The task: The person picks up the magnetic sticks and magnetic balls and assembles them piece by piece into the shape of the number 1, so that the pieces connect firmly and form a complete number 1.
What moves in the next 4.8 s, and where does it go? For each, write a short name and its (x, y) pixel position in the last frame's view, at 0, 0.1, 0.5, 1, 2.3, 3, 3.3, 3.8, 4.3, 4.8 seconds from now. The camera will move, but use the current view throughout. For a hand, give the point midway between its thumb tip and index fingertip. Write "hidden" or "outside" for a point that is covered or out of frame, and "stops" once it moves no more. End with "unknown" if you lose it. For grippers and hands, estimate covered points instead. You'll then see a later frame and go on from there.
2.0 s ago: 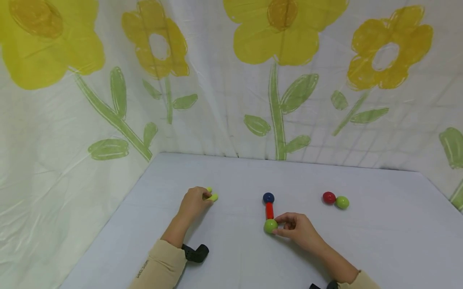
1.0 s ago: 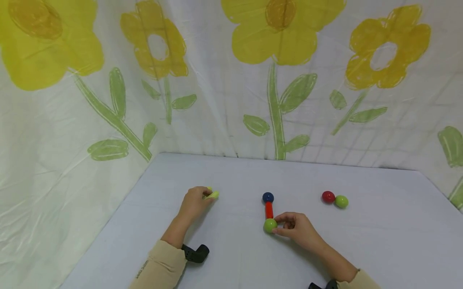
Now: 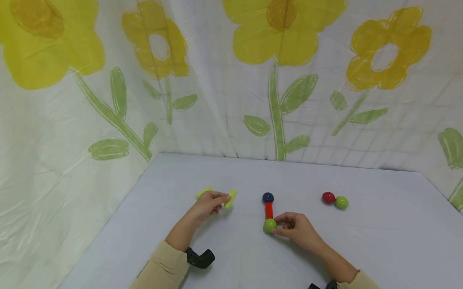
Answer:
yellow-green magnetic stick: (230, 199) (232, 198) (237, 200) (248, 212) (264, 233) (267, 237) stops
left hand: (227, 198) (229, 198) (236, 202) (245, 212) (261, 230) (265, 234) stops

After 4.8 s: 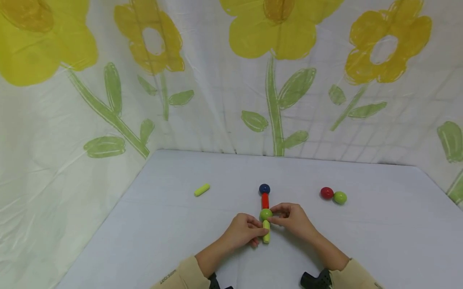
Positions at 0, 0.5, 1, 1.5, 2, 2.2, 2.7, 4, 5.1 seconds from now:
right hand: (266, 215) (266, 215) (266, 215) (266, 215) (266, 216) (266, 216) (266, 215) (267, 214) (296, 197)

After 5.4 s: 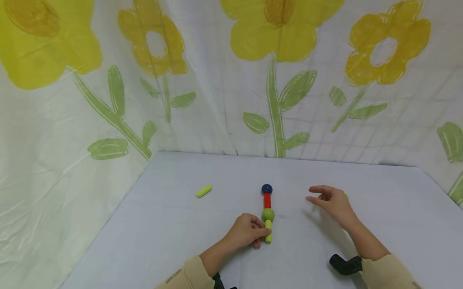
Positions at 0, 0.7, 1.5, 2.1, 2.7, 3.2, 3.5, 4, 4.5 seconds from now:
green magnetic ball: (341, 198) (341, 198) (341, 198) (341, 198) (342, 198) (342, 199) (342, 199) (341, 202) (336, 207)
right hand: (306, 194) (322, 190) (334, 191) (337, 195) (339, 197) (339, 197) (340, 197) (339, 200) (335, 205)

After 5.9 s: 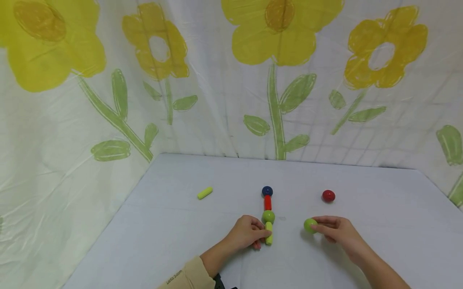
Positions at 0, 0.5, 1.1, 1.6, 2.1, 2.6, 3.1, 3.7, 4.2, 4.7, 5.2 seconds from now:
green magnetic ball: (310, 226) (301, 232) (284, 244) (274, 251) (271, 252) (270, 250) (270, 251) (269, 249) (270, 246) stops
left hand: (266, 234) (266, 234) (266, 234) (266, 234) (267, 234) (267, 233) (267, 233) (267, 232) (267, 230) (248, 212) (211, 187)
right hand: (309, 223) (298, 229) (281, 240) (271, 246) (269, 247) (269, 246) (268, 246) (268, 250) (268, 248) stops

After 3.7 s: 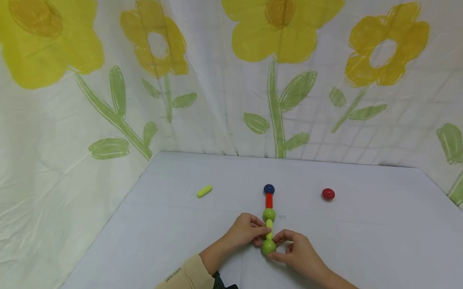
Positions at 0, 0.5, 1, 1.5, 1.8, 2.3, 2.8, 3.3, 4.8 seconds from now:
left hand: (266, 231) (266, 229) (248, 211) (211, 186) (205, 186) (202, 188) (201, 190) (201, 191) (206, 190)

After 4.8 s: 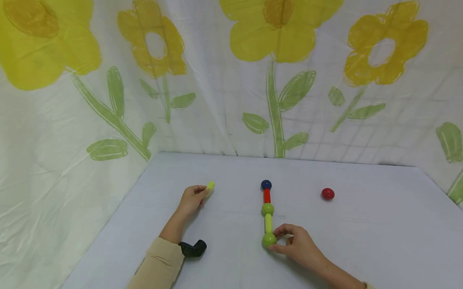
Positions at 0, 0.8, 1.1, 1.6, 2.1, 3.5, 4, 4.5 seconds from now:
yellow-green magnetic stick: (268, 223) (268, 219) (267, 218) (266, 216) (265, 212) (265, 208) stops
yellow-green magnetic stick: (209, 189) (220, 191) (223, 194) (231, 199) (236, 202) (245, 212) (248, 216) (259, 233)
red magnetic stick with blue and green balls attached: (267, 196) (267, 193) (266, 193) (265, 191) (265, 188) (264, 184) stops
green magnetic ball: (269, 240) (268, 235) (268, 234) (266, 231) (266, 228) (266, 222) stops
left hand: (205, 190) (217, 192) (220, 194) (228, 199) (233, 202) (243, 213) (246, 216) (256, 233)
right hand: (267, 242) (266, 237) (265, 235) (265, 233) (264, 229) (264, 223) stops

